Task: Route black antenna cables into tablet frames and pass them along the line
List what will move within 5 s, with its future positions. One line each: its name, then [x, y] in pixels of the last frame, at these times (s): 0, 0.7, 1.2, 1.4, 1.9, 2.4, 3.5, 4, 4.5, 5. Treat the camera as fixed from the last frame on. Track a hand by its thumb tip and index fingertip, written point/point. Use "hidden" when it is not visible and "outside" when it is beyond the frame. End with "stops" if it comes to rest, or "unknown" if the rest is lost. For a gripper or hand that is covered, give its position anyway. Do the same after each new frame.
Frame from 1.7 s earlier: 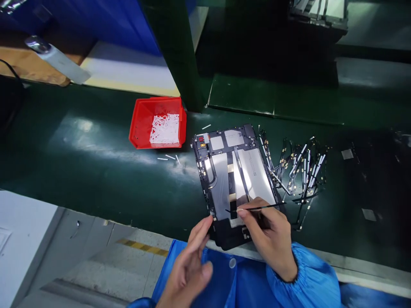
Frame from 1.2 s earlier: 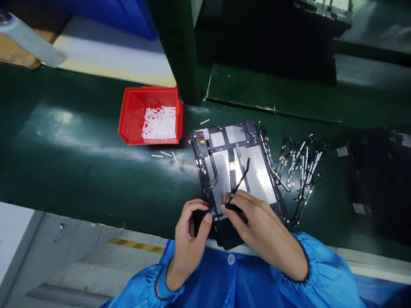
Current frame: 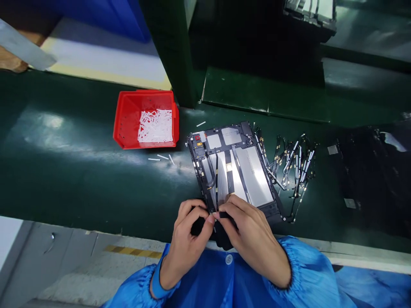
black antenna cable: [216, 184] [208, 232] [219, 233] [200, 260] [196, 238] [205, 205] [221, 194] [219, 192] [219, 190] [219, 180]
left hand: [209, 216]/[210, 224] [208, 236]/[210, 233] [214, 226]/[218, 228] [204, 223]/[210, 213] [214, 228]/[209, 222] [218, 200]/[216, 200] [225, 180]/[229, 178] [222, 176]/[224, 176] [222, 176]/[224, 176] [219, 191]/[222, 161]
right hand: [223, 214]/[218, 219] [216, 223]/[216, 222] [223, 229]/[214, 229] [220, 240]/[209, 243] [161, 136]/[157, 134] [234, 218]/[227, 215] [230, 217]/[221, 215] stops

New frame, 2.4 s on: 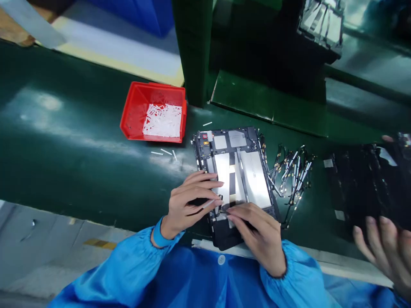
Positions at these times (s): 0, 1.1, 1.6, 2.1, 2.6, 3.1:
black antenna cable: [207, 204] [223, 194] [221, 192] [221, 190] [222, 181] [223, 179]
left hand: [220, 200]/[219, 199] [228, 181]/[232, 179] [225, 177]/[228, 177] [225, 177]/[228, 177] [221, 191]/[228, 162] [217, 197]/[228, 163]
right hand: [233, 219]/[227, 214] [229, 217]/[221, 215] [230, 213]/[221, 214] [227, 215]/[219, 213] [230, 215]/[221, 214] [227, 232]/[226, 192]

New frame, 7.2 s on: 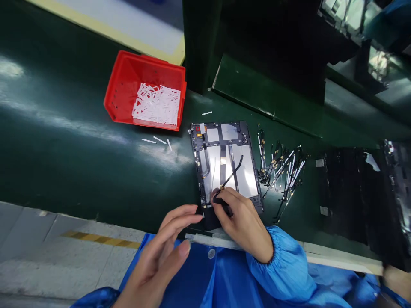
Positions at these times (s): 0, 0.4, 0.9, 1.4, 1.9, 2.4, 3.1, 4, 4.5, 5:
black antenna cable: [230, 176] [226, 173] [218, 174] [212, 174] [208, 174] [184, 232] [210, 220] [194, 207] [199, 177] [202, 177]
left hand: [182, 247]/[189, 225] [200, 246]/[194, 210] [202, 242]/[197, 209] [199, 216]/[204, 213] [201, 201]/[203, 188] [193, 207]/[195, 197] [205, 216]/[212, 213] [202, 199]/[210, 198] [209, 182]/[210, 180] [208, 179]/[211, 178]
right hand: [217, 202]/[212, 204] [215, 202]/[211, 203] [214, 203]/[209, 203] [213, 204]/[206, 205] [212, 205]/[206, 205] [202, 210]/[196, 211] [211, 212]/[204, 209] [234, 171]/[220, 153] [220, 205]/[213, 202] [216, 205]/[211, 203]

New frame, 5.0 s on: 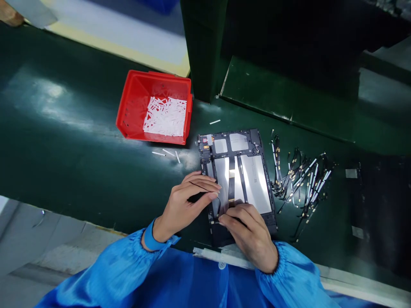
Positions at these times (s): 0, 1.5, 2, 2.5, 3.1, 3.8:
black tablet frame with silver panel: [236, 183] [236, 183] [236, 183] [236, 183] [239, 184] [255, 194]
black antenna cable: [211, 192] [221, 194] [221, 194] [223, 190] [222, 190] [235, 189]
left hand: [216, 194]/[219, 195] [226, 182]/[228, 181] [225, 179]/[233, 175] [217, 211]/[226, 181] [221, 184]/[227, 160] [227, 197]/[207, 158]
right hand: [225, 222]/[220, 219] [224, 224]/[218, 218] [225, 223]/[217, 218] [230, 226]/[226, 206] [215, 265]/[217, 222] [311, 231]/[297, 188]

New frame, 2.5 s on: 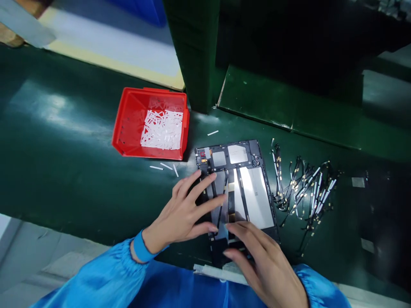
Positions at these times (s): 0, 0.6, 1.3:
black tablet frame with silver panel: [236, 197] [238, 197] [250, 210]
black antenna cable: [222, 205] [221, 205] [233, 211]
left hand: [216, 227]/[225, 196] [220, 198]/[225, 174] [224, 222]/[202, 181]
right hand: [229, 248]/[226, 224] [215, 287]/[217, 240] [315, 257]/[300, 203]

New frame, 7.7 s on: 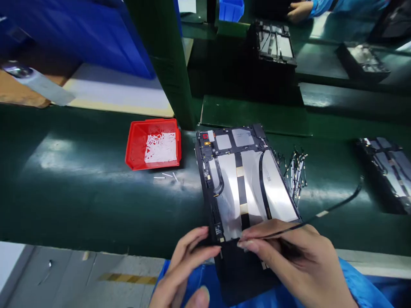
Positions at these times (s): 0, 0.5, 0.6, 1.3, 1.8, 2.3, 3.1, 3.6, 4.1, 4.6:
black antenna cable: [302, 223] [282, 210] [260, 209] [248, 195] [228, 190] [214, 278] [218, 274] [197, 288] [196, 228] [195, 211]
small white backing strip: hidden hidden hidden hidden hidden hidden hidden [180, 137] [187, 150] [187, 150]
right hand: [248, 244]/[243, 240] [240, 236]/[239, 240] [235, 236]/[234, 240] [232, 231]/[228, 233] [229, 227]/[226, 237] [223, 251]/[215, 253] [224, 278]/[216, 275] [177, 139]/[166, 136] [250, 224]/[233, 211] [245, 231]/[233, 233]

